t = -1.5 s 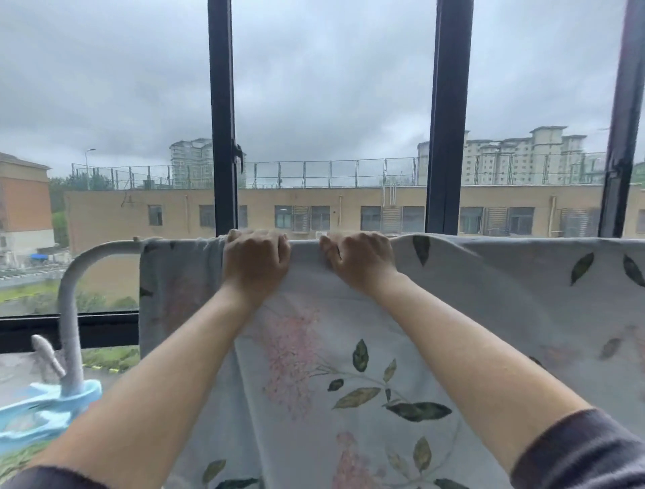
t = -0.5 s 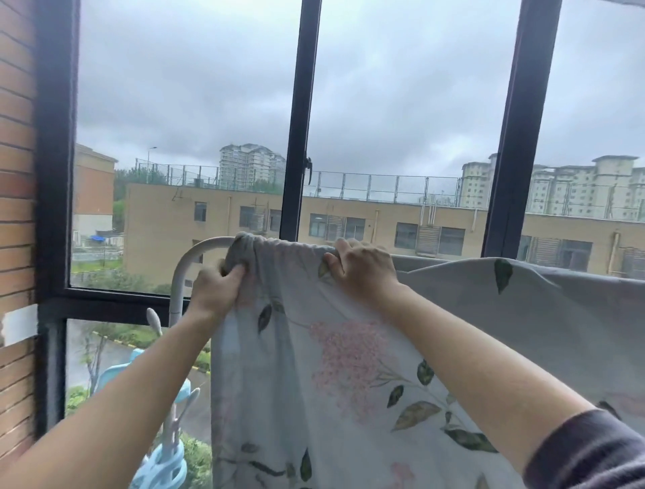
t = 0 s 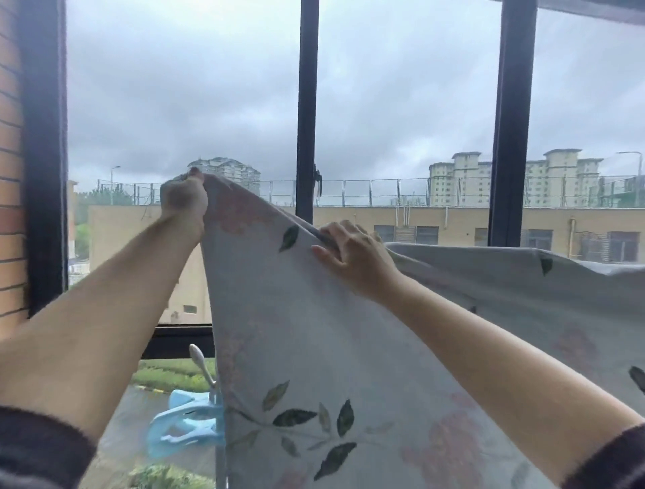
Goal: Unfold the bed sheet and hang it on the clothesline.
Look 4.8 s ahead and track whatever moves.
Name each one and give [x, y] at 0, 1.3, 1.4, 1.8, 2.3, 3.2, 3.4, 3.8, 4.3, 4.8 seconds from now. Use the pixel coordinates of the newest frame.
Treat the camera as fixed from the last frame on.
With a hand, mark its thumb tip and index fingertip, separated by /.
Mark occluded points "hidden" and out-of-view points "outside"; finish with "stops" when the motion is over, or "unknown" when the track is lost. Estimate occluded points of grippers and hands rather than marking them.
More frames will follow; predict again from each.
white floral bed sheet: [393, 368] [380, 377] [378, 373] [368, 378] [394, 413] [451, 404] [451, 404] [451, 404] [451, 404] [558, 378]
left hand: [202, 166]/[205, 181] [144, 254]/[159, 265] [121, 236]/[140, 248] [97, 263]/[112, 274] [176, 321]/[161, 316] outside outside outside outside outside
right hand: [314, 244]/[320, 237] [271, 249]/[285, 263] [272, 248]/[294, 264] [276, 252]/[297, 272] [304, 298]/[303, 265] outside outside outside outside outside

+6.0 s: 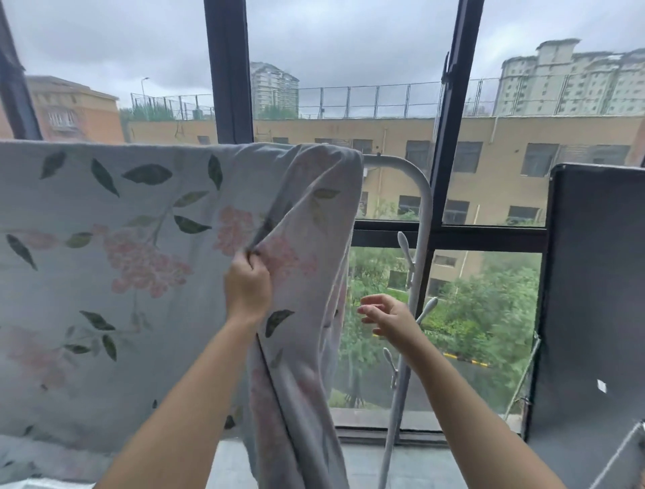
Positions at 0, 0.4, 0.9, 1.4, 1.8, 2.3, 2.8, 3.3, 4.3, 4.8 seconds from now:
white floral bed sheet: [171, 302] [205, 301] [189, 275] [194, 286] [169, 258] [149, 240] [116, 227] [84, 220] [100, 238] [95, 219]
left hand: [254, 251]/[259, 261] [195, 186]/[212, 181] [218, 157]/[188, 135] [247, 149]/[220, 154] [145, 121]/[161, 127] [53, 72]/[60, 79] outside outside outside outside
right hand: [362, 308]/[359, 304] [354, 234]/[350, 225] [321, 185]/[331, 139] [272, 109]/[269, 111] [236, 133]/[234, 124] [205, 79]/[204, 69] [115, 55]/[107, 50] outside outside outside

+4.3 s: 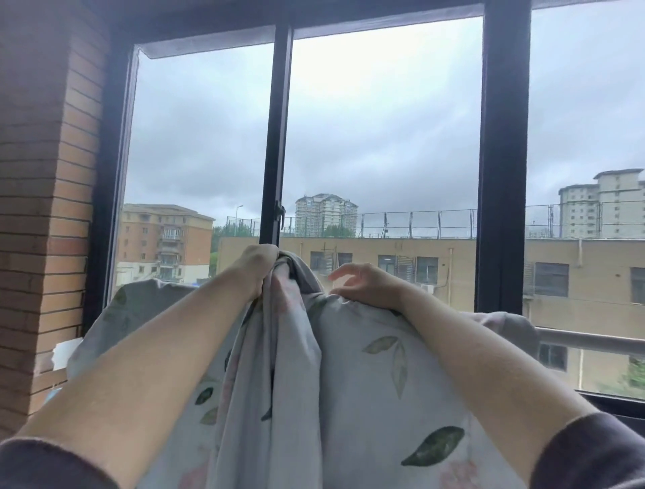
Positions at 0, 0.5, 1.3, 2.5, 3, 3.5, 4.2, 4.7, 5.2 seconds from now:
white floral bed sheet: [297, 383] [285, 348] [277, 367] [368, 419] [372, 453] [390, 425] [385, 440] [370, 446] [322, 395]
left hand: [273, 262]/[288, 267] [256, 234]/[264, 240] [267, 308]/[233, 279] [510, 307]/[491, 327] [415, 307]/[419, 303] [382, 291]/[376, 304] [382, 292]/[373, 311] [374, 300]/[365, 313] [367, 288]/[346, 280]
right hand: [330, 290]/[325, 282] [331, 222]/[326, 231] [294, 259]/[293, 269] [537, 262]/[520, 274] [493, 370]/[529, 346] [589, 275]/[597, 271] outside [518, 309]/[520, 312] [343, 213]/[350, 214]

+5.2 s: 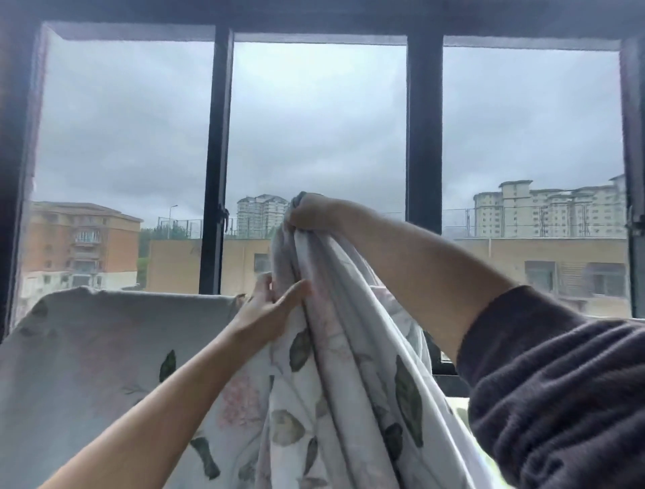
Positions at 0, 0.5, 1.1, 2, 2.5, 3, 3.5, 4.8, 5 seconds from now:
white floral bed sheet: [272, 383] [226, 378] [260, 395] [261, 396] [253, 378] [240, 358] [184, 328] [213, 375] [271, 390]
left hand: [310, 285]/[292, 279] [201, 307]/[186, 301] [326, 299]/[315, 307] [320, 285]/[335, 288] [276, 277]/[283, 287] [267, 245]/[263, 258] [179, 218]/[186, 231] [189, 257]/[184, 252] [285, 270]/[278, 280]
right hand: [288, 219]/[295, 220] [292, 296]/[303, 309] [383, 297]/[391, 327] [350, 320]/[344, 315] [314, 269]/[324, 268] [312, 235]/[325, 220] [251, 217]/[242, 197] [316, 193]/[312, 198] [390, 221]/[387, 234]

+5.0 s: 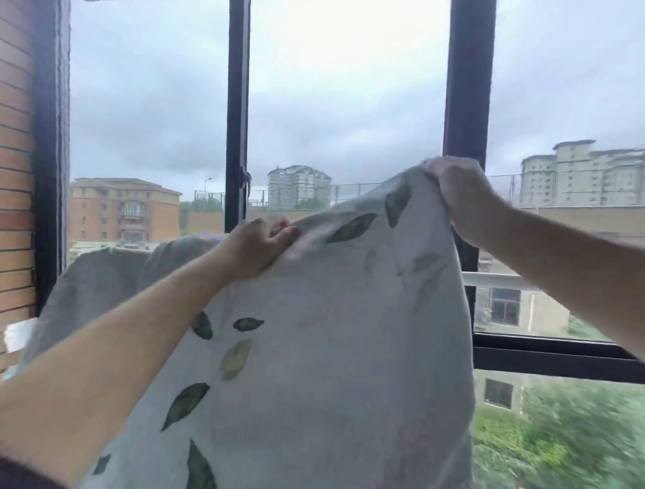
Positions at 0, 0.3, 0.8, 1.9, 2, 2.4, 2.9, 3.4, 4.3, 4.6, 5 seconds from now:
white floral bed sheet: [282, 353] [264, 378] [281, 382] [304, 366] [324, 369] [354, 366] [369, 382] [403, 404] [293, 366] [296, 371] [284, 369]
left hand: [298, 228]/[292, 239] [330, 260]/[329, 268] [330, 249]/[345, 258] [371, 257]/[356, 277] [388, 254]/[376, 279] [491, 263]/[478, 289] [358, 253]/[340, 263] [468, 248]/[467, 260] [256, 241]/[260, 265] [266, 246]/[268, 266] [252, 245]/[257, 270]
right hand: [419, 168]/[415, 183] [416, 312]/[405, 323] [455, 238]/[435, 241] [510, 249]/[531, 283] [514, 253]/[533, 289] [535, 249]/[549, 282] [552, 245]/[560, 270] [557, 260]/[562, 281] [362, 249]/[365, 257] [431, 243]/[430, 252] [324, 253]/[323, 257]

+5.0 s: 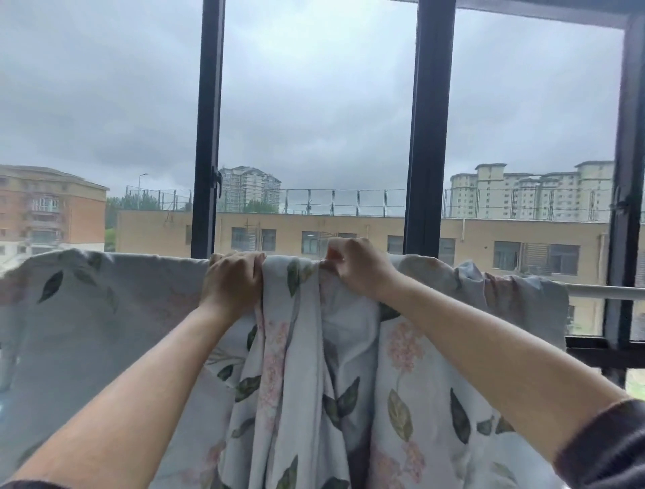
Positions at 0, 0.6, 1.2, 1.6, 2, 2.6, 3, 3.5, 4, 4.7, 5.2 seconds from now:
white floral bed sheet: [292, 373] [306, 371] [309, 369] [344, 367] [416, 377] [509, 377] [516, 376] [521, 375] [586, 390] [588, 416] [559, 439]
left hand: [256, 250]/[259, 275] [288, 250]/[280, 263] [314, 252]/[306, 261] [337, 244]/[332, 247] [501, 255]/[480, 265] [486, 257]/[468, 278] [491, 261]/[483, 288] [501, 260]/[469, 279] [566, 281]/[545, 300] [637, 362]/[591, 329] outside
right hand: [329, 259]/[327, 262] [387, 253]/[391, 265] [441, 247]/[441, 263] [487, 253]/[480, 251] [560, 273]/[557, 290] [641, 264]/[631, 283] [632, 280]/[637, 303] outside outside outside outside

